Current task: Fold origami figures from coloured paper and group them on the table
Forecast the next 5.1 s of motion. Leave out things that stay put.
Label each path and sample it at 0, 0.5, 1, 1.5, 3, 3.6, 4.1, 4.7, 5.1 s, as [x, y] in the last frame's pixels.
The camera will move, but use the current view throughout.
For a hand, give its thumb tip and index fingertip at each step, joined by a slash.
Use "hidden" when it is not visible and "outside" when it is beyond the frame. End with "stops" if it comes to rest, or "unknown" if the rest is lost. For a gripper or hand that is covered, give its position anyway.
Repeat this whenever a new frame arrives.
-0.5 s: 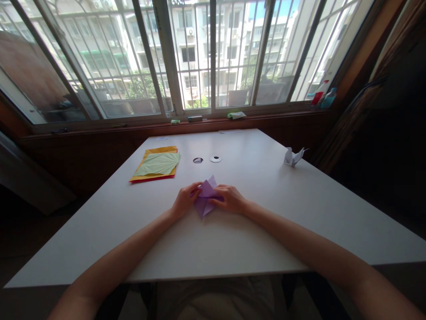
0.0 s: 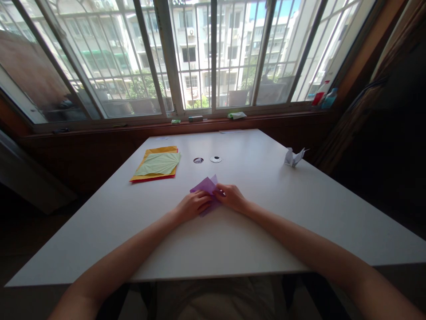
purple origami paper: [207, 192] [208, 191] [207, 190] [205, 189] [205, 191] [204, 190] [201, 188] [194, 187] [194, 187]
left hand: [209, 203]/[213, 200] [210, 204]/[215, 197] [209, 202]/[212, 195] [207, 200]/[212, 191] [210, 210]/[214, 198] [208, 203]/[211, 194] [206, 199]/[207, 196] [204, 194]/[202, 194] [204, 195]/[201, 195]
right hand: [215, 193]/[217, 195] [218, 188]/[217, 188] [219, 191]/[214, 186] [225, 192]/[208, 193] [215, 194]/[211, 195] [215, 193]/[213, 180] [214, 203]/[211, 208] [209, 211]/[204, 211] [209, 213]/[203, 214]

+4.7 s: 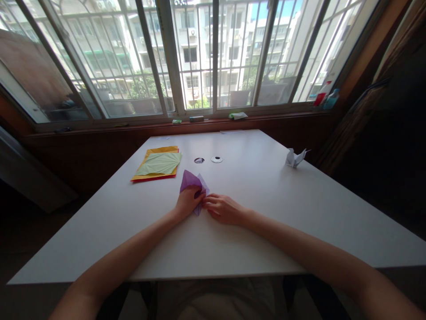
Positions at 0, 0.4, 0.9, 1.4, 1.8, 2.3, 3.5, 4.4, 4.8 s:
purple origami paper: [194, 187] [194, 188] [195, 187] [196, 189] [197, 188] [204, 189] [209, 193] [209, 191] [207, 205]
left hand: [204, 194]/[202, 194] [205, 195]/[202, 195] [207, 196]/[204, 198] [203, 195]/[202, 194] [203, 196]/[203, 195] [207, 201]/[215, 197] [208, 203]/[215, 201] [207, 204]/[213, 204] [207, 195]/[205, 180]
right hand: [210, 211]/[204, 211] [210, 213]/[203, 214] [209, 215]/[202, 216] [211, 207]/[205, 208] [213, 202]/[205, 203] [213, 195]/[212, 185] [218, 191]/[212, 188] [218, 189]/[219, 193] [215, 194]/[215, 198]

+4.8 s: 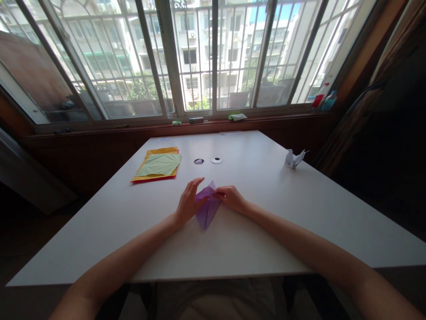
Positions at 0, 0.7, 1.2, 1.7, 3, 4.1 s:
purple origami paper: [207, 206] [203, 209] [208, 198] [206, 197] [211, 193] [211, 193]
left hand: [207, 196]/[205, 181] [204, 189]/[208, 189] [201, 190]/[202, 190] [199, 191]/[200, 192] [207, 197]/[208, 188] [207, 201]/[208, 189]
right hand: [215, 195]/[215, 199] [212, 200]/[215, 204] [218, 194]/[218, 180] [215, 198]/[214, 199] [212, 203]/[208, 205] [213, 203]/[207, 204]

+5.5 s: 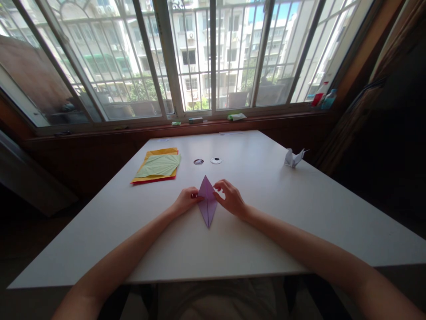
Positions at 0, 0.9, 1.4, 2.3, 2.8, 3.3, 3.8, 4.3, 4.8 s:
purple origami paper: [207, 201] [210, 207] [207, 202] [209, 191] [207, 195] [208, 195] stops
left hand: [204, 198]/[201, 199] [205, 200]/[207, 191] [209, 204]/[210, 198] [206, 200]/[208, 191] [203, 196]/[206, 193] [207, 203]/[212, 201] stops
right hand: [215, 194]/[212, 190] [214, 198]/[205, 191] [211, 201]/[207, 200] [211, 197]/[215, 184] [215, 195]/[213, 198] [215, 195]/[211, 187] [215, 196]/[208, 192] stops

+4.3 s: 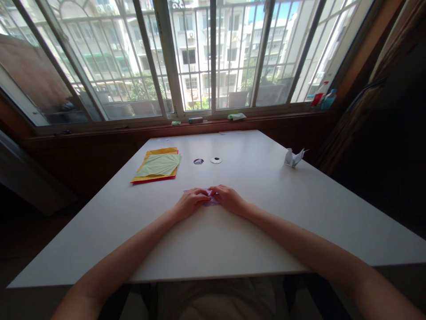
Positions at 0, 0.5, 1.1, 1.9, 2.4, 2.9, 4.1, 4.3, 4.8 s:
purple origami paper: [210, 197] [210, 197] [210, 197] [207, 196] [206, 186] [207, 187] [204, 182] [201, 182] [209, 192]
left hand: [205, 200]/[212, 200] [207, 201]/[212, 199] [207, 200]/[212, 199] [205, 199]/[208, 199] [207, 202]/[206, 189] [203, 197]/[203, 188] [194, 184]/[198, 180] [196, 183]/[195, 176] [208, 193]/[208, 187]
right hand: [214, 194]/[208, 192] [215, 194]/[209, 192] [215, 194]/[209, 189] [213, 200]/[207, 197] [207, 207]/[205, 190] [207, 205]/[213, 186] [225, 181]/[227, 168] [224, 183]/[224, 172] [215, 192]/[211, 189]

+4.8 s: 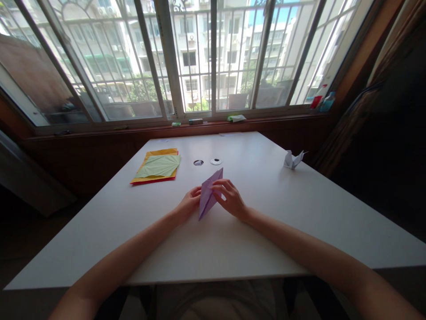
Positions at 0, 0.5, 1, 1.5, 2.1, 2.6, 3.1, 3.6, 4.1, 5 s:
right hand: [215, 193]/[211, 190] [213, 199]/[205, 197] [218, 193]/[209, 192] [214, 194]/[209, 193] [212, 197]/[212, 194] [212, 197]/[210, 198] [212, 197]/[212, 199] [211, 196]/[214, 196] [213, 198]/[214, 188] [215, 189]/[214, 188]

